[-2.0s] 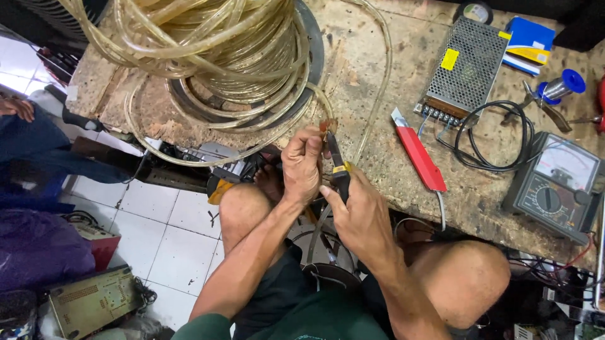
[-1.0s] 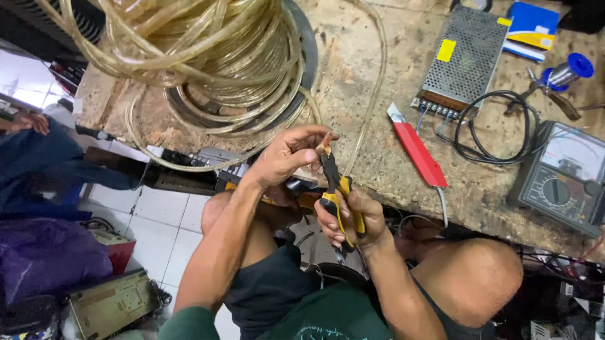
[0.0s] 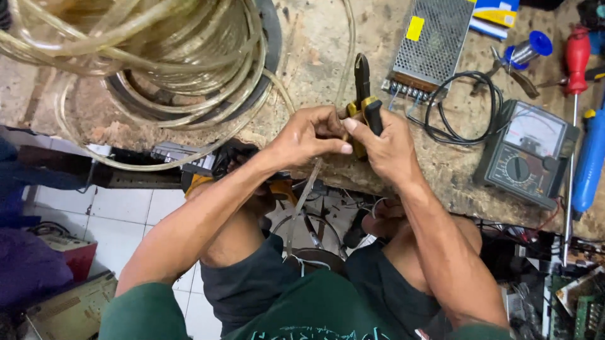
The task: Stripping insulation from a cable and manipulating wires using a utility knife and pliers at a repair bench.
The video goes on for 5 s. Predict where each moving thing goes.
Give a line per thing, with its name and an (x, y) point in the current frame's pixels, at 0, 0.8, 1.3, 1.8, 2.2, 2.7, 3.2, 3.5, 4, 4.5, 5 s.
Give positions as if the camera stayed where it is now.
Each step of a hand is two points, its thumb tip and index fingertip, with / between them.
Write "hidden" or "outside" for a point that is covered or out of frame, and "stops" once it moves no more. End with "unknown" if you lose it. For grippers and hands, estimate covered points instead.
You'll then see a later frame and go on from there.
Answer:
yellow and black cutting pliers: (365, 104) (364, 112) (389, 143) (372, 161) (370, 159) (361, 161) (372, 162) (402, 127) (384, 108) (378, 134) (327, 153)
coiled translucent yellowish cable: (338, 128) (339, 138) (328, 126) (328, 126) (327, 125) (317, 122) (309, 116) (335, 126) (351, 130) (332, 116) (303, 108)
left hand: (348, 151)/(339, 135) (335, 152)/(332, 150) (328, 138)/(324, 125) (348, 133)/(348, 123) (347, 130)/(345, 120) (336, 122)/(337, 108) (341, 119)/(338, 92) (351, 142)/(345, 74) (354, 144)/(364, 115) (324, 124)/(336, 120) (289, 117)/(302, 93)
right hand: (347, 121)/(351, 123) (339, 125)/(343, 131) (379, 157)/(389, 158) (354, 188)/(373, 199) (356, 184)/(370, 197) (352, 181)/(363, 177) (363, 187)/(366, 174) (371, 148)/(381, 153) (362, 124)/(372, 121) (358, 157)/(368, 163) (314, 176)/(317, 167)

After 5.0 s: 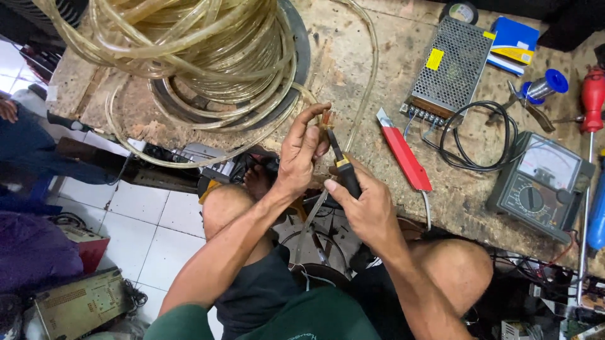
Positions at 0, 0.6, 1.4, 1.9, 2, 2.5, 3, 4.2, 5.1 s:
yellow and black cutting pliers: (343, 164) (349, 181) (302, 199) (288, 198) (286, 197) (309, 182) (264, 191) (343, 185) (327, 172)
coiled translucent yellowish cable: (325, 121) (326, 138) (299, 158) (288, 165) (288, 164) (302, 154) (262, 171) (322, 174) (312, 168)
left hand: (311, 127)/(325, 107) (309, 136)/(334, 120) (298, 166)/(298, 157) (278, 173)/(280, 164) (282, 177)/(280, 166) (287, 161)/(296, 162) (248, 183)/(258, 187) (319, 183)/(320, 183) (309, 180)/(309, 180)
right hand: (329, 184)/(332, 177) (338, 181)/(340, 197) (304, 207)/(299, 216) (303, 203)/(302, 222) (301, 203)/(299, 222) (304, 203)/(316, 212) (265, 211)/(277, 227) (362, 210)/(368, 207) (361, 206)/(355, 180)

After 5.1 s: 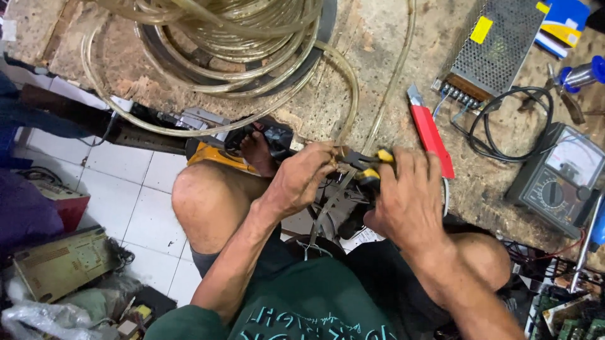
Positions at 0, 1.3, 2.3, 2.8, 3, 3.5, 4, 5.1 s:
yellow and black cutting pliers: (371, 165) (341, 204) (432, 131) stops
coiled translucent yellowish cable: (337, 151) (321, 164) (400, 126) (397, 119) (394, 122) (389, 115) (387, 113) (390, 122)
left hand: (333, 165)/(332, 164) (293, 161)/(309, 156) (390, 135)/(413, 118) (383, 126)/(402, 113) (380, 127)/(397, 116) (376, 117)/(391, 110) (371, 109)/(386, 110) (375, 132)/(383, 121)
right hand: (380, 193)/(379, 165) (344, 201)/(343, 221) (415, 153)/(432, 141) (407, 119)/(403, 115) (409, 117)/(406, 130) (409, 118)/(398, 120) (405, 115)/(399, 113) (406, 115)/(412, 123)

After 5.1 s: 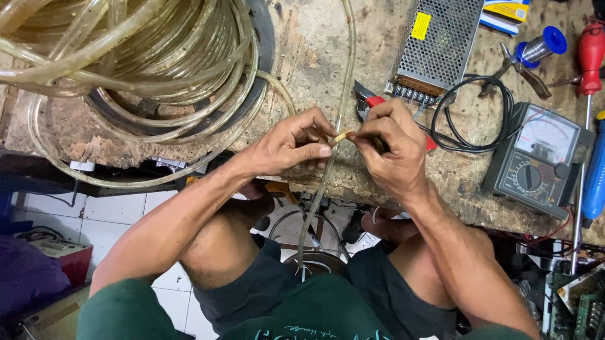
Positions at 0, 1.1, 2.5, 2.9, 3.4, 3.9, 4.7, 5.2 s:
red utility knife: (378, 103) (378, 103) (378, 103) (378, 103) (378, 103) (378, 103) (378, 103) (377, 115)
coiled translucent yellowish cable: (338, 138) (337, 130) (362, 158) (362, 162) (352, 170) (354, 176) (340, 183) (340, 186)
left hand: (327, 150)/(333, 137) (333, 156)/(337, 114) (355, 159)/(341, 153) (357, 161)/(339, 155) (334, 158)/(325, 149) (337, 159)/(324, 160) (331, 166)/(324, 165) (334, 172)/(324, 156)
right hand: (352, 129)/(359, 136) (343, 135)/(344, 123) (364, 181)/(352, 173) (388, 156)/(371, 177) (360, 187)/(363, 180) (356, 187)/(368, 192) (345, 197)/(365, 191) (385, 131)/(398, 110)

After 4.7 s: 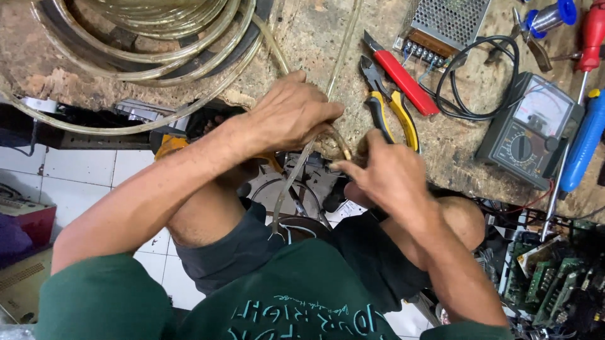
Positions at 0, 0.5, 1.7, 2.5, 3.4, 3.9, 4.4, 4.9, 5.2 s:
red utility knife: (403, 78) (391, 67) (360, 158) (359, 156) (358, 156) (364, 177) (364, 184) (398, 173) (424, 101)
right hand: (344, 158)/(365, 153) (391, 90)/(407, 68) (363, 187)/(362, 153) (360, 188)/(360, 154) (360, 191)/(359, 152) (377, 203)/(355, 157) (376, 213)/(356, 166) (390, 192)/(403, 160) (413, 113)/(397, 83)

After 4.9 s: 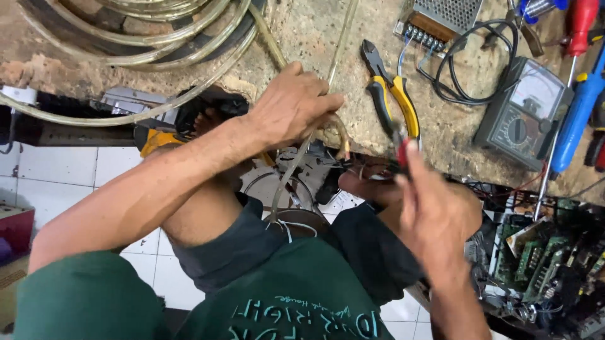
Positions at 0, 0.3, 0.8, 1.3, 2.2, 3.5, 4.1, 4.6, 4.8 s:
yellow and black cutting pliers: (388, 86) (388, 86) (386, 87) (424, 141) (394, 152) (375, 154) (372, 160) (360, 158) (348, 153)
red utility knife: (405, 159) (428, 86) (430, 77) stops
coiled translucent yellowish cable: (342, 137) (353, 136) (369, 120) (375, 117) (373, 111) (345, 123) (350, 128) (350, 109) (335, 119)
left hand: (337, 118)/(326, 108) (341, 114)/(335, 104) (351, 100)/(347, 91) (355, 98)/(352, 86) (361, 105)/(357, 90) (348, 149)/(353, 120) (343, 139)/(354, 112) (348, 143)/(374, 124) (347, 98)/(347, 114)
right hand: (394, 179)/(407, 146) (415, 99)/(399, 70) (384, 113)/(400, 113) (406, 162)/(412, 158) (384, 167)/(404, 168) (362, 171)/(372, 162) (361, 169)/(377, 187) (355, 171)/(353, 189) (331, 164)/(336, 180)

